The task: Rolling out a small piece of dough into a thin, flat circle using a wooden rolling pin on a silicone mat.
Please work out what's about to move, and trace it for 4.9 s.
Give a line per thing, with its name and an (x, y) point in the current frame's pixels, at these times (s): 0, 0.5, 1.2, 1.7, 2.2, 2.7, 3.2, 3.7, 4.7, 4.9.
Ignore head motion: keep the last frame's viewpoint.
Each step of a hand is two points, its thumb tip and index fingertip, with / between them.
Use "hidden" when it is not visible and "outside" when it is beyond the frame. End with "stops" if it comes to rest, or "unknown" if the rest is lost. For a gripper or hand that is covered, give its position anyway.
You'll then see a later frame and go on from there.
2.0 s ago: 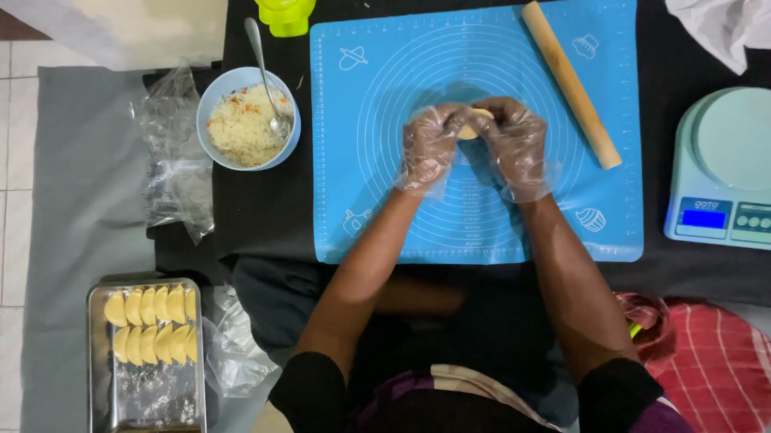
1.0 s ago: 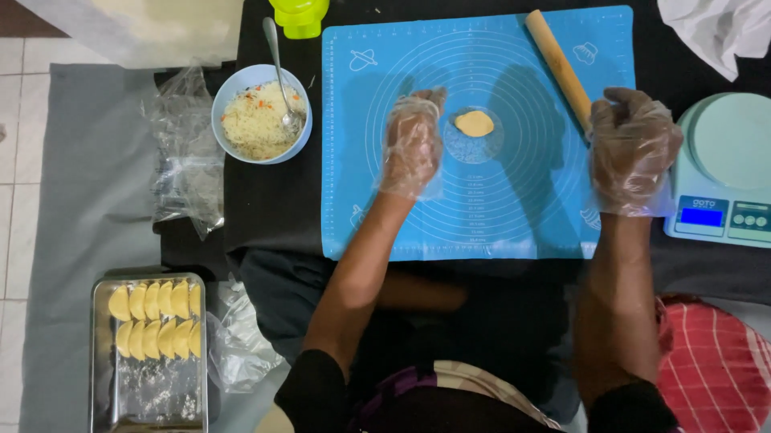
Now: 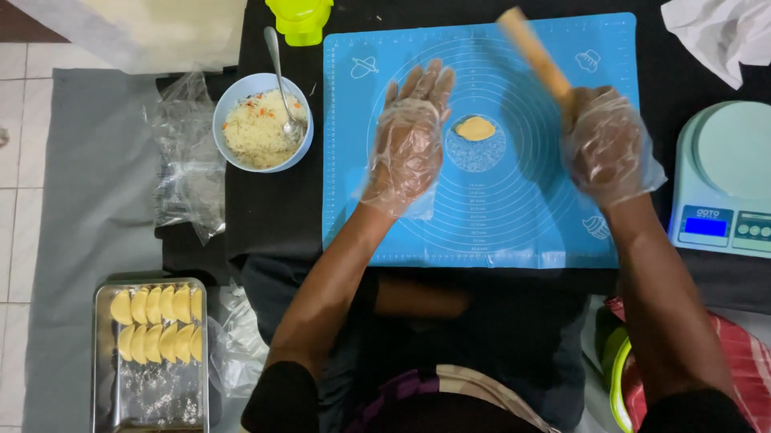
wooden rolling pin: (558, 87) (496, 137) (489, 130) (487, 127) (486, 124) (487, 122) (488, 112) (484, 105) (484, 122) (484, 122)
left hand: (446, 110)/(451, 70) (477, 114)/(458, 77) (473, 95)/(456, 51) (478, 83)/(448, 32) (497, 124)/(472, 38) (493, 139)/(478, 36) (490, 139)/(475, 38) (479, 55)/(449, 9) (457, 103)/(451, 67) (455, 107)/(450, 70)
right hand: (542, 109)/(544, 114) (490, 127)/(506, 139) (497, 114)/(497, 73) (508, 109)/(504, 61) (481, 115)/(500, 60) (481, 118)/(502, 58) (502, 92)/(516, 29) (508, 59)/(515, 10) (500, 97)/(513, 60) (498, 104)/(507, 69)

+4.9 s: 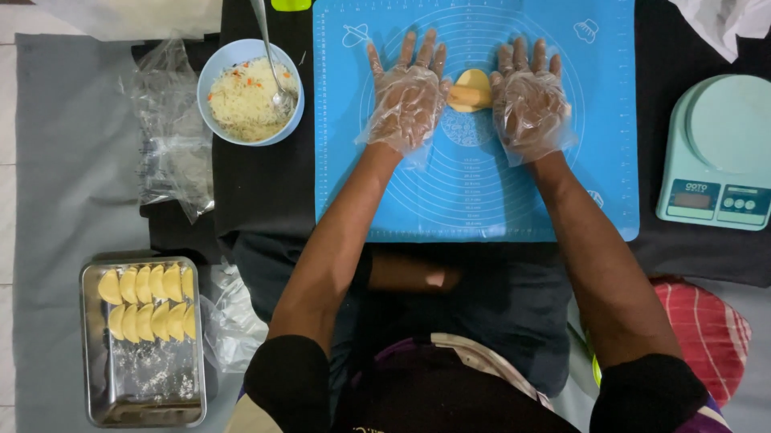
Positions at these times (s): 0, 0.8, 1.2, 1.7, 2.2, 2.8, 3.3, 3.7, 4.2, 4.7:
wooden rolling pin: (478, 97) (476, 107) (476, 114) (476, 139) (474, 106) (475, 82) (472, 76) (471, 93) (472, 108) (471, 70)
left hand: (449, 81)/(445, 42) (442, 99)/(441, 60) (437, 113)/(436, 73) (405, 143)/(423, 123) (436, 111)/(419, 97) (449, 36)/outside (447, 30)/outside (442, 70)/(425, 23) (443, 97)/(417, 52) (447, 16)/outside
right hand: (493, 79)/(502, 42) (476, 109)/(506, 53) (473, 125)/(507, 66) (504, 153)/(508, 123) (499, 98)/(502, 92) (492, 34)/outside (482, 35)/outside (479, 67)/(493, 22) (475, 109)/(497, 61) (475, 24)/outside

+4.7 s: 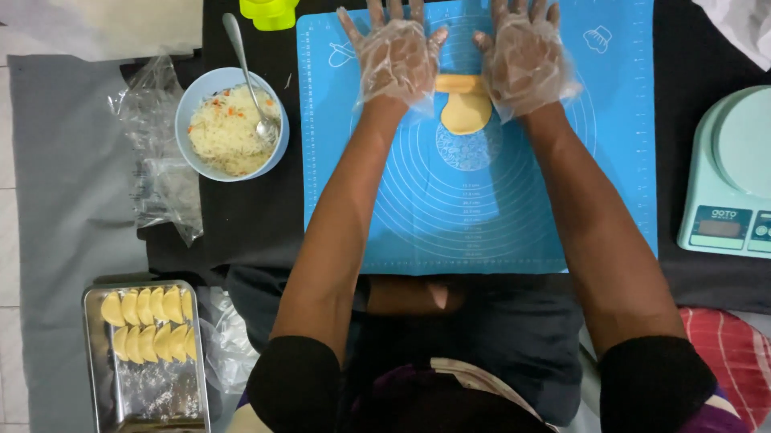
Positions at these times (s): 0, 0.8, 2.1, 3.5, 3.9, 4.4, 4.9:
wooden rolling pin: (472, 84) (475, 114) (470, 136) (477, 125) (478, 104) (479, 86) (474, 127)
left hand: (444, 28)/outside (436, 90)/(424, 45) (426, 127)/(418, 83) (427, 124)/(413, 105) (459, 61)/(433, 12) (458, 31)/outside (448, 120)/(420, 66)
right hand: (475, 34)/outside (451, 130)/(493, 52) (451, 179)/(491, 98) (496, 134)/(505, 102) (479, 65)/(493, 15) (477, 28)/outside (457, 145)/(490, 73)

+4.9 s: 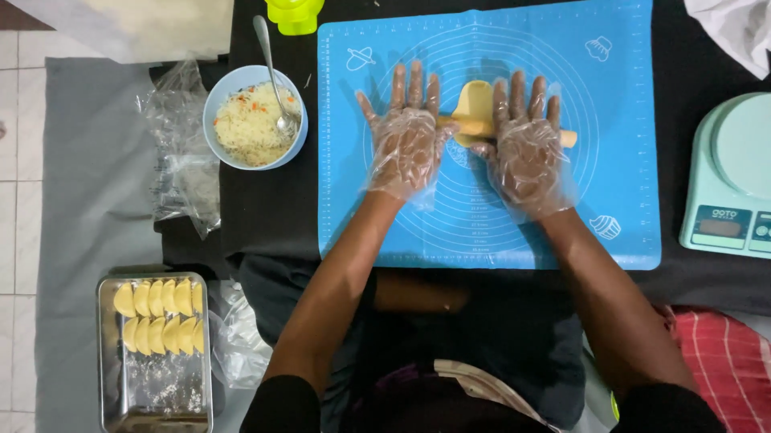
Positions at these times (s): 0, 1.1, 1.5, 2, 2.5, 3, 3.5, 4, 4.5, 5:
wooden rolling pin: (483, 129) (482, 102) (482, 125) (485, 79) (485, 105) (487, 121) (487, 74) (485, 83) (483, 120) (487, 109)
left hand: (459, 122)/(434, 71) (458, 66)/(429, 16) (453, 120)/(428, 66) (463, 25)/outside (453, 84)/(432, 39) (453, 112)/(432, 64) (466, 21)/outside (460, 43)/outside (447, 124)/(431, 72) (458, 100)/(430, 54)
right hand: (467, 145)/(499, 79) (470, 77)/(503, 21) (473, 146)/(504, 83) (481, 32)/outside (464, 110)/(506, 42) (475, 154)/(510, 86) (483, 32)/outside (478, 62)/outside (471, 165)/(505, 93) (474, 151)/(508, 74)

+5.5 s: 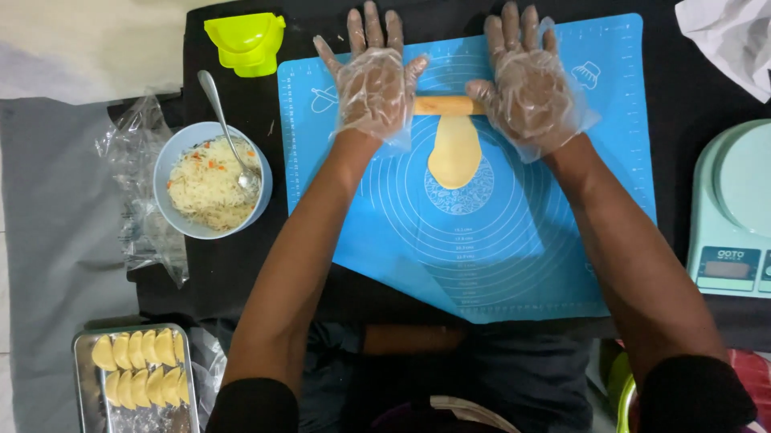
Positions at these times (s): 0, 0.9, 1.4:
wooden rolling pin: (465, 106) (461, 176) (461, 187)
left hand: (424, 57)/(392, 11) (417, 209)/(408, 155) (411, 218)/(411, 171)
right hand: (461, 86)/(491, 18) (468, 221)/(473, 160) (476, 223)/(475, 176)

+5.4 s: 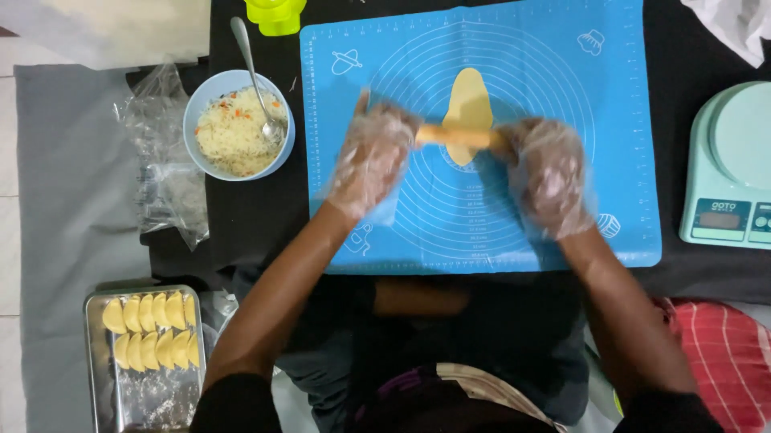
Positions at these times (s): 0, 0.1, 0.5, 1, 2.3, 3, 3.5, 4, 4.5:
wooden rolling pin: (465, 137) (468, 106) (477, 89) (472, 117) (468, 144) (471, 110) (472, 140) (472, 135) (470, 110)
left hand: (407, 125)/(411, 126) (418, 106)/(423, 103) (474, 66)/(458, 8) (446, 125)/(438, 70) (437, 159)/(429, 104) (457, 83)/(431, 35) (454, 148)/(432, 92) (453, 137)/(429, 82) (453, 67)/(421, 15)
right hand: (499, 125)/(498, 137) (498, 103)/(508, 109) (491, 57)/(500, 38) (465, 124)/(493, 63) (454, 184)/(492, 107) (478, 71)/(511, 18) (466, 163)/(495, 81) (466, 152)/(507, 71) (461, 80)/(504, 11)

